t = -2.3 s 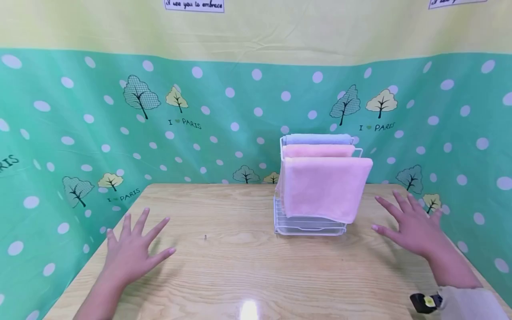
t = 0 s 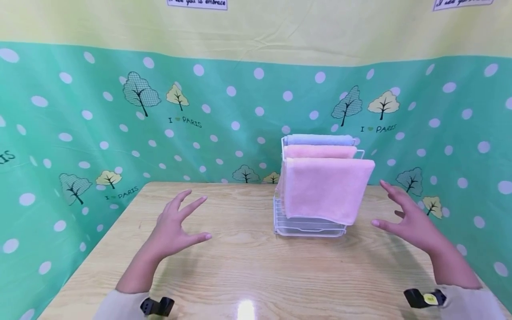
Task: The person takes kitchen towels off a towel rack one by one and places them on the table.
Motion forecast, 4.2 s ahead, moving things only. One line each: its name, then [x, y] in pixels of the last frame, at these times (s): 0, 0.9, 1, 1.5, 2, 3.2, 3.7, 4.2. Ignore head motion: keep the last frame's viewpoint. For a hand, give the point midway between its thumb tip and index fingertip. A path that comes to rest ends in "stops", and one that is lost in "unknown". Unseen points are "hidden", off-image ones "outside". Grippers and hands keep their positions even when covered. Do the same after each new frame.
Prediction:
left hand: [203, 218] [212, 213] [213, 212] [217, 210] [225, 207] [254, 193] [267, 188] [280, 182]
right hand: [376, 202] [373, 197] [374, 197] [377, 192] [378, 188] [376, 176] [376, 173] [372, 170]

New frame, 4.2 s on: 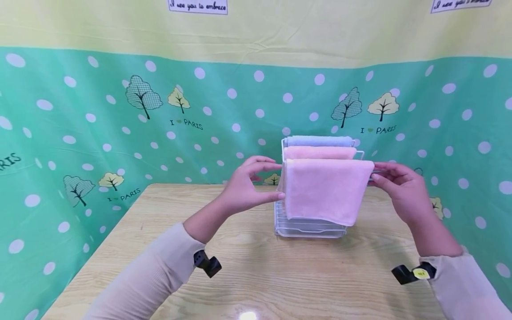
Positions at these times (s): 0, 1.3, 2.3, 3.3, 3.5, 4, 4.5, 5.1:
left hand: [280, 183] [306, 164] [325, 159] [334, 160] [332, 163] [332, 165] [338, 167] [337, 161]

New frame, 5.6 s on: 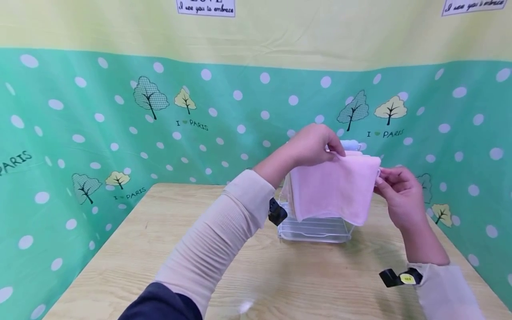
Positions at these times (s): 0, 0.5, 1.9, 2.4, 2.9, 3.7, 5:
light pink towel: [334, 188] [334, 185] [336, 172] [333, 166] [327, 151] [309, 135] [244, 143]
left hand: [339, 157] [337, 153] [325, 139] [319, 132] [301, 117] [273, 104] [212, 110]

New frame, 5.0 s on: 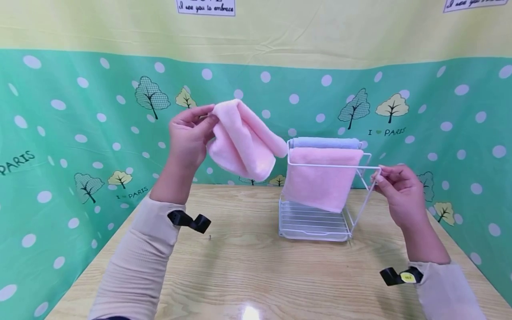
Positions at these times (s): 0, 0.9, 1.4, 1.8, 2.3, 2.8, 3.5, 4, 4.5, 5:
light pink towel: [244, 141] [244, 167] [252, 181] [257, 190] [256, 203] [246, 209] [245, 210] [245, 210] [249, 210] [250, 208]
left hand: [213, 108] [215, 142] [225, 160] [231, 169] [231, 188] [219, 198] [219, 213] [224, 218] [228, 216] [229, 214]

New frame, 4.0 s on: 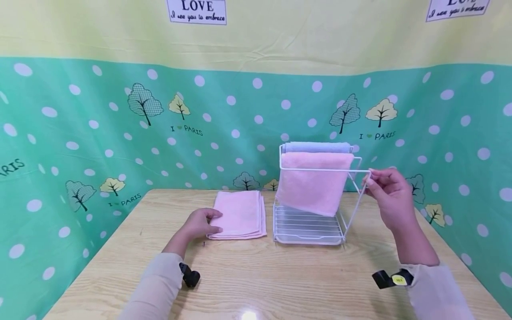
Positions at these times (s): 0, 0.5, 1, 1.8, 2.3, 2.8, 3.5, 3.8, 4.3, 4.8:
left hand: [218, 223] [222, 221] [223, 219] [227, 203] [230, 195] [233, 191] [241, 185] [244, 182] [258, 175] [274, 169]

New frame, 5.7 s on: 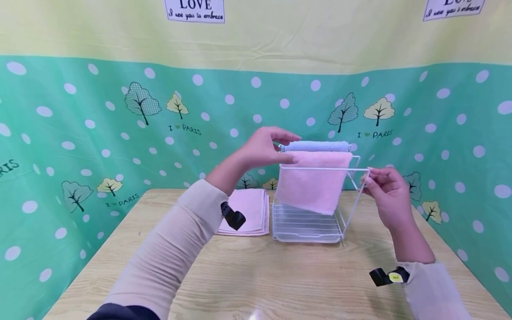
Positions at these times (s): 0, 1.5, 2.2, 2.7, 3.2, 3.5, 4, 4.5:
pink towel: [313, 181] [313, 181] [314, 184] [316, 181] [319, 172] [319, 164] [317, 156] [311, 141]
left hand: [297, 149] [317, 155] [324, 159] [326, 154] [326, 143] [321, 135] [303, 126] [283, 112]

